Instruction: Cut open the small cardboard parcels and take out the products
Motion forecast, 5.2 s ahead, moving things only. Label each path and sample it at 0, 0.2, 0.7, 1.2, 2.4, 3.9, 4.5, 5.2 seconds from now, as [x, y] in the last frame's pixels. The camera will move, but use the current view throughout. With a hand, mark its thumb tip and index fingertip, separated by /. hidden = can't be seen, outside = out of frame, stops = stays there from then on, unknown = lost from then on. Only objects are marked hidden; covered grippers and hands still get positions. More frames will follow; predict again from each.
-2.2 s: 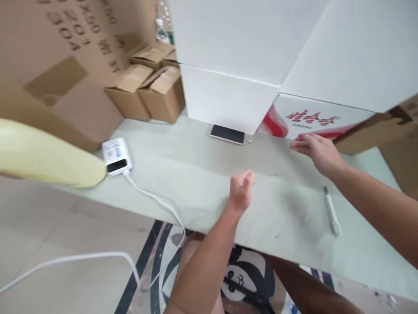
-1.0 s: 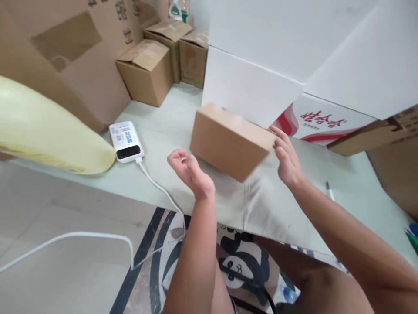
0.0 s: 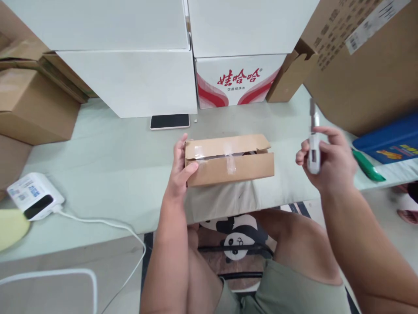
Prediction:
narrow brown cardboard parcel: [229, 160] [238, 165] [246, 167] [256, 167] [260, 166] [245, 170] [248, 175] [247, 153]
white utility knife: [314, 142] [354, 152] [331, 159] [294, 174] [363, 135] [280, 153] stops
white Super Meal chocolate box: hidden hidden hidden hidden [258, 162] [258, 162] [255, 176] [311, 96]
left hand: [197, 167]/[187, 137] [203, 174]/[194, 142] [215, 174]/[206, 145] [228, 174]/[220, 147] [217, 171]/[206, 147] [178, 152]/[180, 161] [242, 190]/[245, 170] [261, 152]/[270, 33]
right hand: [311, 145]/[308, 128] [348, 164]/[338, 143] [306, 164]/[294, 159] [261, 177]/[263, 172] [273, 152]/[273, 145] [296, 186]/[278, 176] [286, 189]/[271, 175] [257, 178]/[288, 152]

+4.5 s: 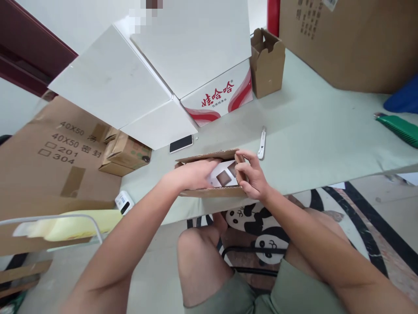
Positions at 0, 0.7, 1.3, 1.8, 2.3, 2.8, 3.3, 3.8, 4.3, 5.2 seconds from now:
narrow brown cardboard parcel: [212, 175] [217, 158] [231, 134] [231, 134] [231, 134] [231, 134] [231, 134] [231, 133] [220, 136] [263, 80]
white Super Meal chocolate box: [222, 175] [181, 133] [189, 175] [175, 152] [180, 83] [299, 105] [265, 80] hidden hidden hidden
left hand: [213, 187]/[221, 171] [170, 166]/[145, 121] [170, 196]/[159, 184] [172, 191]/[153, 158] unknown
right hand: [237, 183]/[231, 173] [228, 176]/[236, 152] [234, 169]/[228, 163] [201, 172]/[213, 144] [196, 69]/[201, 80] [315, 104]/[318, 102] [264, 83]/[270, 81] [250, 112]/[249, 109] [250, 137]/[246, 130] [292, 81]/[297, 67]

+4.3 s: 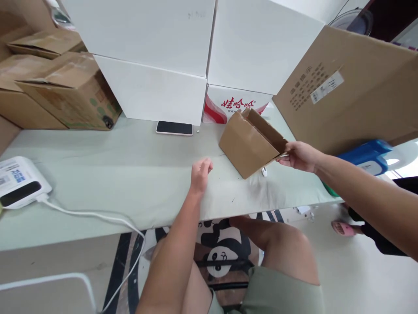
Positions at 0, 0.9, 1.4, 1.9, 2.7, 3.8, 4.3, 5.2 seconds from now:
narrow brown cardboard parcel: [252, 142] [283, 118] [274, 110] stops
white utility knife: [264, 171] [264, 171] [264, 171] [264, 171] hidden hidden [293, 136] [260, 187]
brown cardboard parcel with green print: [75, 92] [75, 92] [75, 92] [75, 92] [82, 94] [191, 154] [214, 169] [224, 173]
left hand: [211, 158]/[209, 172] [214, 155]/[213, 167] [213, 149]/[213, 162] [183, 149]/[188, 171] [111, 158]/[130, 186] [143, 166]/[137, 149] [177, 166]/[175, 158] [195, 166]/[190, 150]
right hand: [281, 154]/[278, 147] [300, 129]/[305, 123] [281, 111]/[281, 113] unknown

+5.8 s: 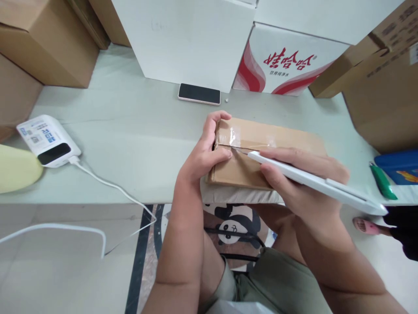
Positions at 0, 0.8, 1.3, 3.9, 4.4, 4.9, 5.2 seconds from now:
white utility knife: [312, 181] [365, 183] [359, 180] hidden hidden [320, 160] [320, 160]
brown cardboard parcel with green print: [266, 154] [278, 151] [281, 150] [389, 153] [335, 157] outside [333, 163]
white and pale blue product box: hidden hidden hidden [274, 168] [274, 168] [274, 168] [256, 161]
left hand: [232, 155]/[230, 120] [229, 153]/[229, 120] [231, 150]/[229, 119] [255, 152]/[249, 158] unknown
right hand: [258, 165]/[254, 158] [308, 163]/[302, 163] [301, 161]/[297, 161] [365, 210]/[307, 173] [372, 207]/[331, 171] [353, 206]/[341, 179] [323, 220]/[343, 166]

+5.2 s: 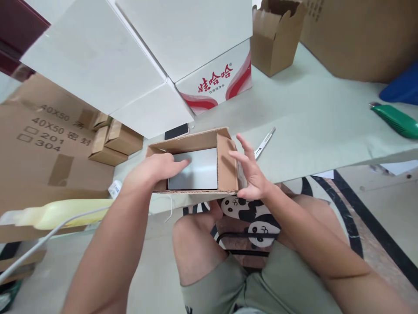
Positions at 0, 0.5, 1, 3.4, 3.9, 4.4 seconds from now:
brown cardboard parcel with green print: [194, 164] [193, 162] [203, 154] [222, 109] [222, 114] [222, 114]
white and pale blue product box: [194, 170] [194, 165] [197, 149] [157, 173] [200, 215] hidden
left hand: [191, 161]/[174, 172] [192, 159]/[175, 172] [181, 143]/[176, 142] [128, 207]/[128, 181] unknown
right hand: [228, 200]/[222, 157] [224, 192]/[228, 147] [222, 186]/[236, 144] [225, 150]/[250, 118] [216, 183]/[210, 190] unknown

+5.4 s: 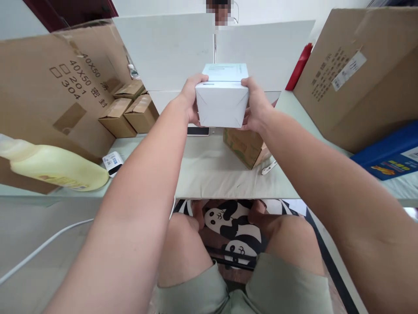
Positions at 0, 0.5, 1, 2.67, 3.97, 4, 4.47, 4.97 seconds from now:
brown cardboard parcel with green print: [248, 145] [248, 145] [248, 145] [309, 118] [274, 108] stops
white and pale blue product box: [223, 94] [264, 103] [291, 108] [278, 104] hidden hidden hidden hidden
small taped brown cardboard parcel: [142, 113] [142, 113] [142, 113] [142, 113] [142, 113] [142, 113] [142, 117] [145, 127]
left hand: [209, 71]/[209, 92] [207, 152]/[209, 157] [224, 146]/[225, 154] [217, 146]/[216, 155] [189, 149]/[187, 160] [186, 149]/[184, 160] [157, 151]/[162, 164] [155, 154]/[158, 165]

